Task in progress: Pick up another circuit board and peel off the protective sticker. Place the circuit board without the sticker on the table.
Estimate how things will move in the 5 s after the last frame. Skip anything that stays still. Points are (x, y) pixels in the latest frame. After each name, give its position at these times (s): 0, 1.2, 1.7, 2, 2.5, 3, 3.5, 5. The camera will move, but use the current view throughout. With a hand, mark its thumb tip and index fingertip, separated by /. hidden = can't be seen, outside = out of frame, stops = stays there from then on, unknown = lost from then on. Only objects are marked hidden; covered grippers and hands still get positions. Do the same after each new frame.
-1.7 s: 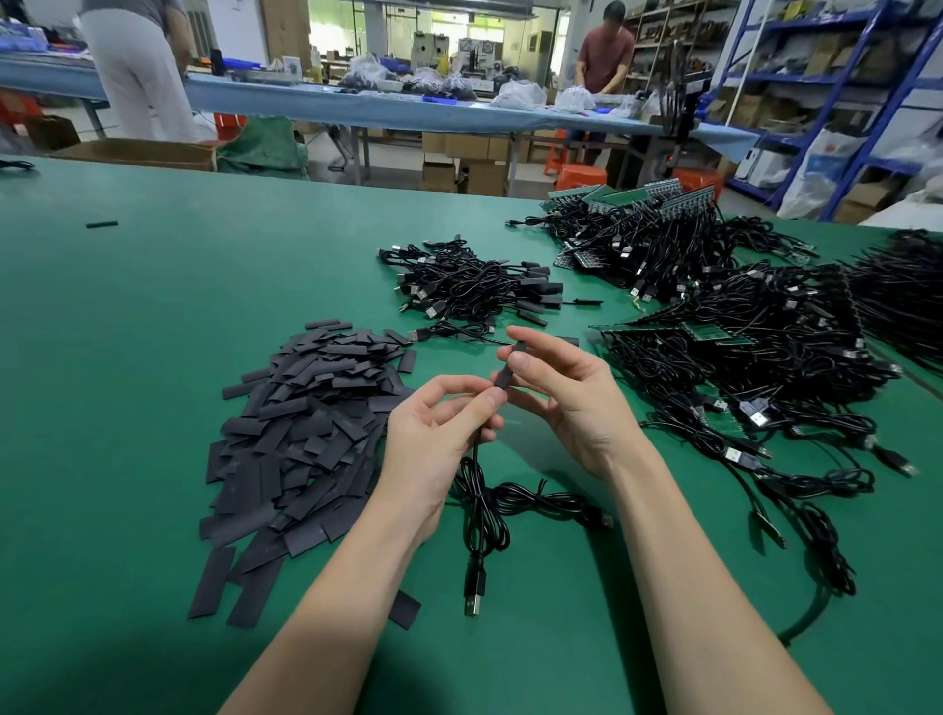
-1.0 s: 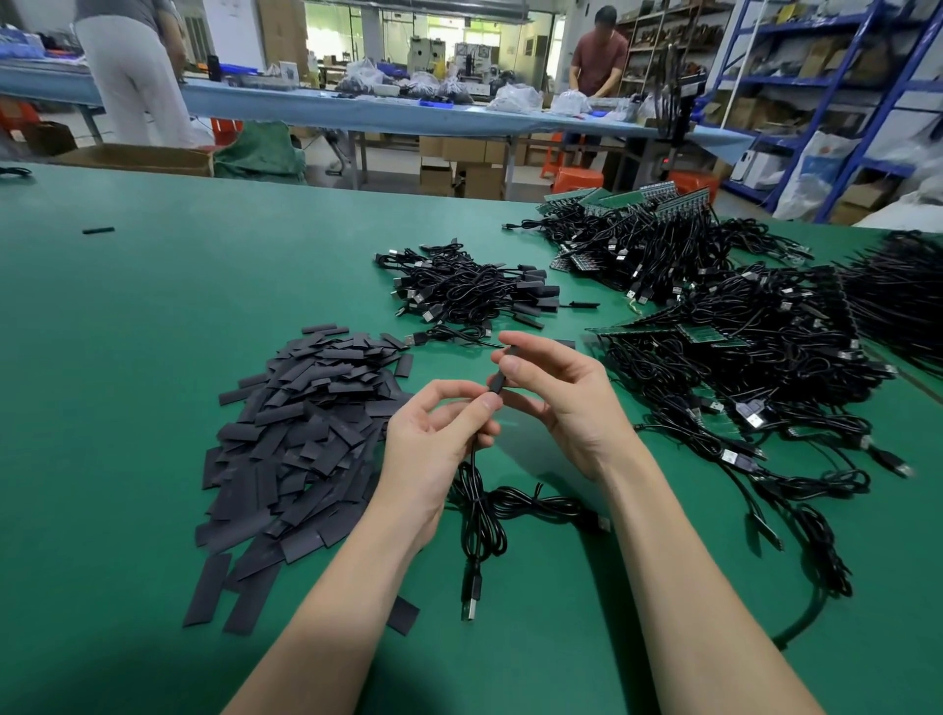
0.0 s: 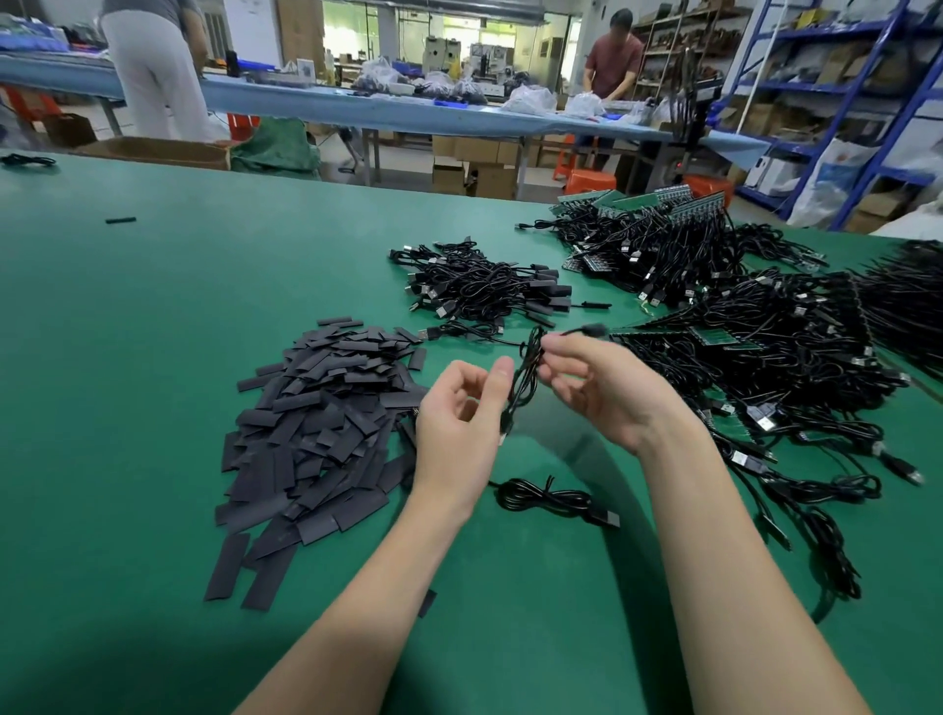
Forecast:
coiled black USB cable: (525, 377) (465, 300) (470, 309) (482, 312) stops
flat black sleeve: (586, 332) hidden (567, 325) stops
coiled black USB cable: (551, 501) (551, 501) (551, 501) (551, 501) (547, 479) (554, 422) (532, 443) hidden
left hand: (505, 361)/(492, 403) (520, 366)/(478, 424) (515, 365)/(476, 423) (468, 353)/(460, 420) (465, 353)/(450, 411) (505, 378)/(505, 408) (524, 393)/(535, 405) unknown
right hand: (534, 347)/(549, 351) (461, 286)/(458, 294) (479, 313)/(475, 299) (493, 369)/(490, 380) (522, 467)/(518, 463) (549, 405)/(548, 398) (542, 366)/(544, 378) (424, 396)/(391, 401)

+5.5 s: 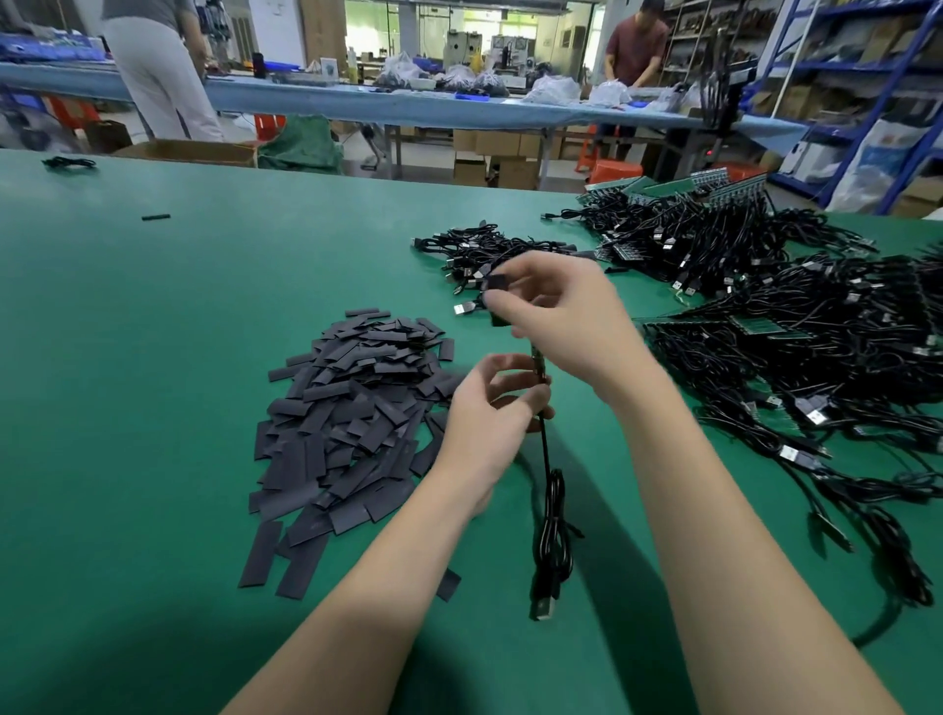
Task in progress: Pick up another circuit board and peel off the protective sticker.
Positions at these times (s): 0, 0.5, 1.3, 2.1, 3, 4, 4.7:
coiled black USB cable: (554, 534) (545, 539) (527, 541) (514, 541) (505, 546) (502, 550) (498, 519)
flat black sleeve: (498, 298) (575, 328) (585, 323) (590, 334) (606, 364) (593, 374) (585, 366)
left hand: (543, 391)/(538, 369) (543, 393)/(548, 369) (538, 392)/(548, 372) (542, 401)/(554, 378) (555, 419)/(556, 395) (562, 424)/(552, 405) (557, 399)/(554, 388)
right hand: (489, 296)/(486, 290) (569, 325)/(557, 311) (583, 332)/(576, 311) (589, 345)/(579, 325) (607, 384)/(592, 358) (600, 390)/(578, 369) (589, 375)/(575, 361)

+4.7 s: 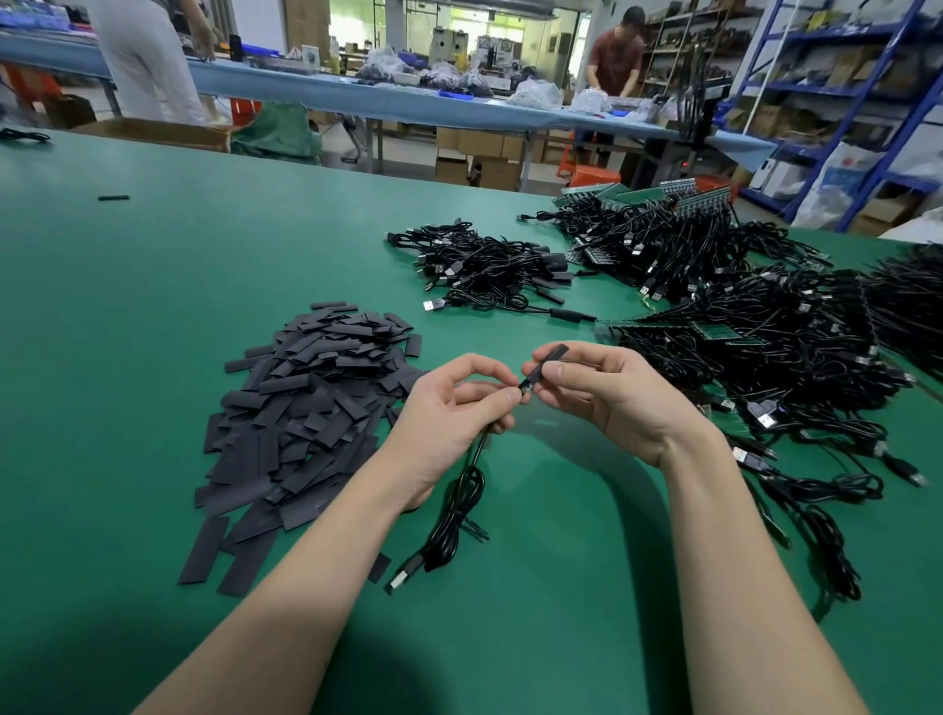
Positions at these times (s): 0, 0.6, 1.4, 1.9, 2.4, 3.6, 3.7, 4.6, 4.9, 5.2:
coiled black USB cable: (454, 516) (447, 512) (448, 511) (449, 510) (448, 513) (450, 498) (451, 497) (450, 500) (450, 500) (477, 445)
flat black sleeve: (545, 364) (541, 363) (544, 362) (539, 361) (535, 367) (507, 353) (506, 355) (505, 351) (503, 354) (555, 319)
left hand: (518, 397)/(514, 386) (518, 398)/(515, 388) (515, 391)/(512, 384) (511, 393)/(510, 382) (512, 392)/(508, 383) (500, 381)/(493, 381) (500, 381)/(493, 381) (497, 380)/(476, 369) (494, 379)/(474, 367) (508, 375)/(496, 375)
right hand: (549, 374)/(535, 360) (542, 368)/(528, 358) (539, 373)/(524, 362) (537, 371)/(526, 359) (527, 380)/(516, 367) (508, 346)/(505, 320) (513, 343)/(506, 324) (505, 344)/(503, 326) (505, 345)/(501, 331) (556, 314)/(556, 303)

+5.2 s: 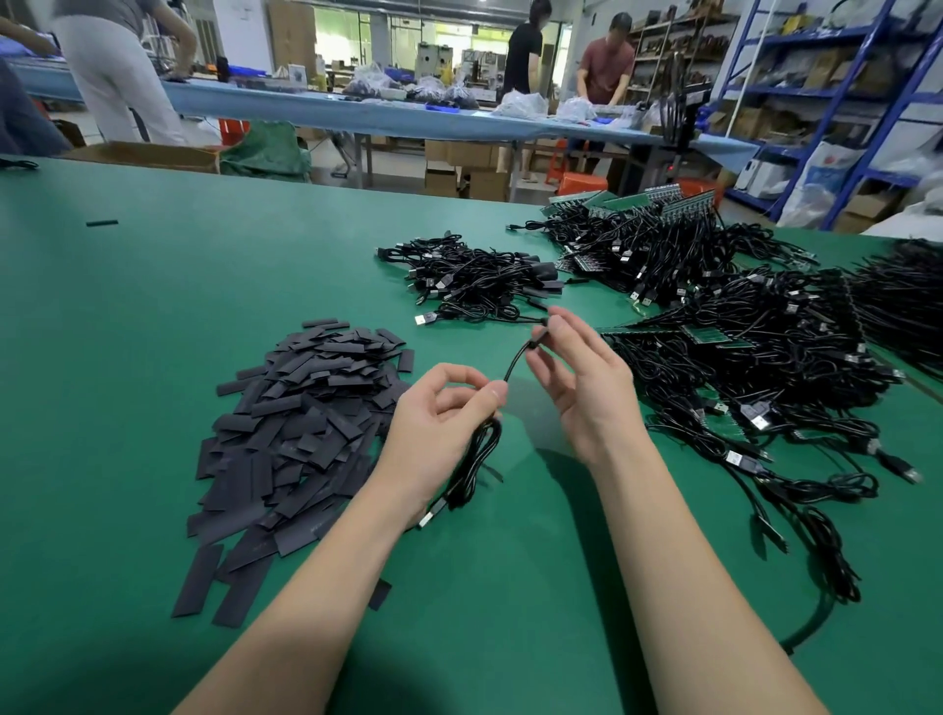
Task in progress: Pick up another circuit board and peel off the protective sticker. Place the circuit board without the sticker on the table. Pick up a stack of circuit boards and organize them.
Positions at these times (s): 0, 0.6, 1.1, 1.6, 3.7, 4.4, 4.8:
coiled black USB cable: (471, 460) (476, 414) (498, 282) (497, 281) hidden hidden hidden
flat black sleeve: (545, 330) (508, 330) hidden hidden hidden hidden hidden
green circuit board panel with cables: (638, 333) (638, 333) (638, 333) (638, 333) (638, 333) (640, 333) (653, 312)
left hand: (500, 388)/(488, 389) (481, 387)/(479, 378) (473, 370)/(452, 359) (490, 388)/(484, 388) (639, 397)/(648, 394) (633, 308)/(629, 338) (641, 297)/(634, 309)
right hand: (546, 325)/(545, 315) (479, 396)/(475, 394) (507, 269)/(508, 268) (506, 332)/(506, 334) (615, 404)/(617, 407) (583, 412)/(588, 436) (627, 423)/(641, 466)

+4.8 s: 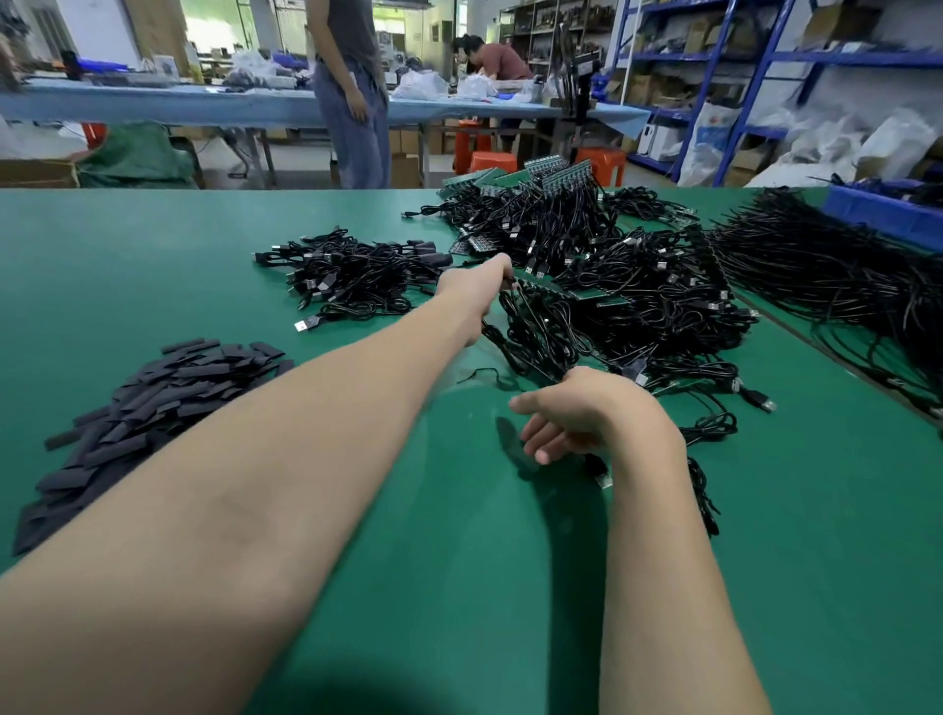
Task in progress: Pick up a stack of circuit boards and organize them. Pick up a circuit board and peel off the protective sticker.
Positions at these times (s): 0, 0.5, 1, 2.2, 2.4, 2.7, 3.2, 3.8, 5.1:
green circuit board panel with cables: (530, 288) (541, 286) (509, 249) (370, 333) (352, 326) (356, 350) (402, 379) (387, 391) (371, 406)
left hand: (515, 274)/(511, 287) (539, 253)/(517, 280) (477, 236)/(486, 246) (325, 327)/(343, 335) (303, 329)/(344, 343) (315, 358)/(338, 382) (380, 294)/(372, 321) (414, 294)/(396, 364) (374, 358)/(392, 363)
right hand: (511, 402)/(528, 442) (518, 381)/(528, 409) (559, 345)/(553, 354) (425, 309)/(429, 333) (407, 294)/(417, 339) (392, 309)/(397, 340) (416, 368)/(421, 381) (415, 378)/(421, 377) (358, 313)/(377, 342)

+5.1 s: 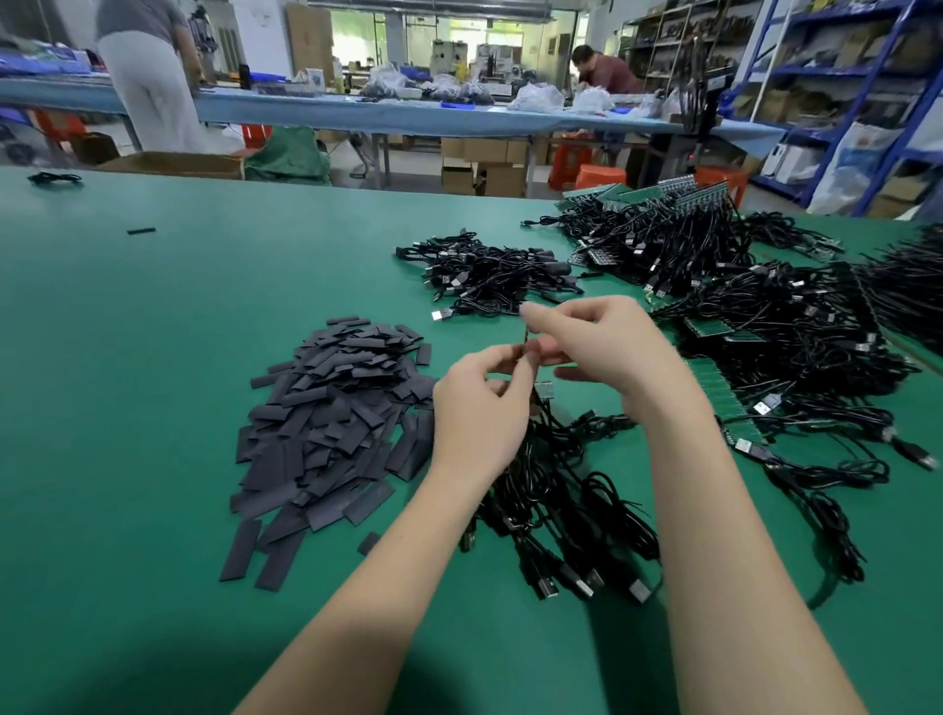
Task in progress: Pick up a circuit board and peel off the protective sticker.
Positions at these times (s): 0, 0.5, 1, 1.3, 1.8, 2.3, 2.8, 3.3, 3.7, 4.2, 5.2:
black USB cable with small circuit board: (530, 405) (460, 441) (462, 447) (455, 454) (458, 470) (455, 458) stops
flat black sleeve: hidden hidden (497, 342) (511, 344) (520, 327) (540, 315) (541, 328) (537, 336) stops
left hand: (528, 350)/(542, 357) (435, 347)/(447, 341) (463, 344)/(463, 333) (474, 354)/(486, 348) (486, 355)/(484, 347) (489, 359)/(491, 350) (496, 369)/(500, 361) (489, 374)/(494, 363) (496, 376)/(500, 364) (493, 374)/(496, 362) (503, 371)/(502, 362)
right hand: (520, 308)/(530, 336) (451, 365)/(449, 367) (476, 336)/(495, 327) (501, 334)/(517, 334) (509, 338)/(509, 315) (526, 320)/(532, 309) (533, 332)/(531, 322) (532, 347)/(535, 327) (528, 343)/(531, 325) (527, 344)/(526, 321) (527, 344)/(526, 329)

